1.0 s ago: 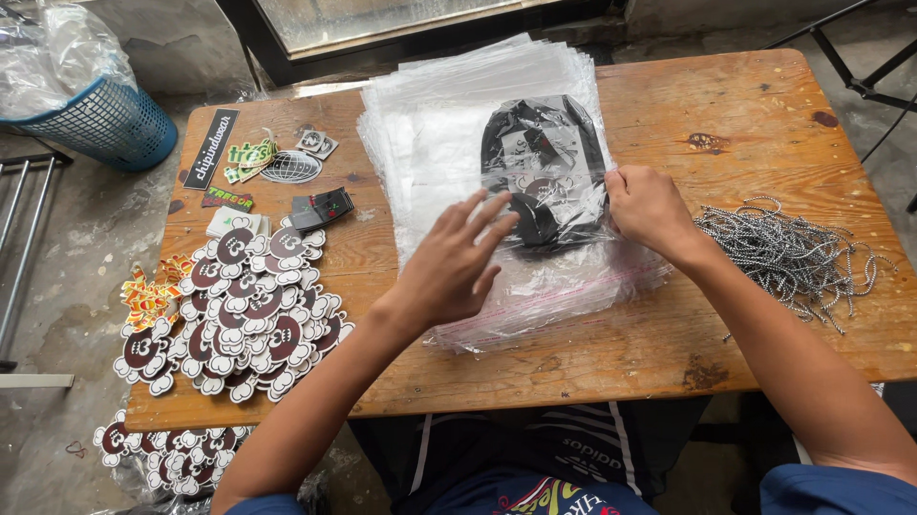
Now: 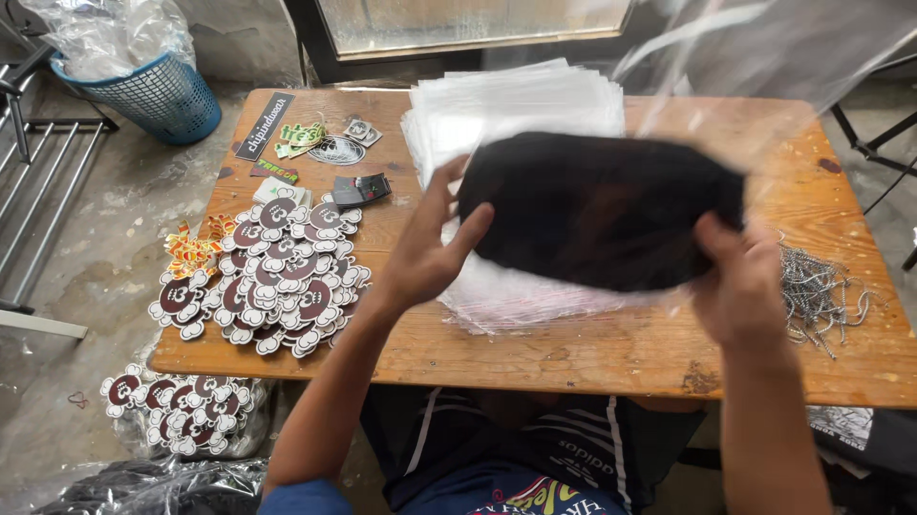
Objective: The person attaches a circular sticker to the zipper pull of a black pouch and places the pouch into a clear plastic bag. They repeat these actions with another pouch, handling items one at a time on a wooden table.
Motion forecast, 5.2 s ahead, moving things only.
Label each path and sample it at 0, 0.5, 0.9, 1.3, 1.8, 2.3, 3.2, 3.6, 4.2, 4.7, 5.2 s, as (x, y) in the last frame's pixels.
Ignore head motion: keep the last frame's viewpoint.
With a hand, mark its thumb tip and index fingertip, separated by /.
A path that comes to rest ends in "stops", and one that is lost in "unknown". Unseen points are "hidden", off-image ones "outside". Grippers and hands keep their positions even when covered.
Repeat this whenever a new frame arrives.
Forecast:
black pouch in clear plastic bag: (599, 210) (371, 414) outside outside outside outside hidden hidden hidden hidden hidden
black pouch with white Shanks print: hidden hidden hidden hidden hidden hidden outside outside outside (637, 195) (520, 125)
left hand: (486, 211)/(473, 160) (281, 429)/(280, 405) outside outside outside outside outside outside (743, 432)/(750, 385) (582, 232)/(591, 183) (494, 184)/(485, 146)
right hand: (697, 220)/(690, 177) (468, 377)/(432, 332) (326, 502)/(313, 486) (185, 512)/(187, 489) outside (337, 469)/(314, 454) outside outside outside (634, 157)/(707, 106) (585, 137)/(621, 90)

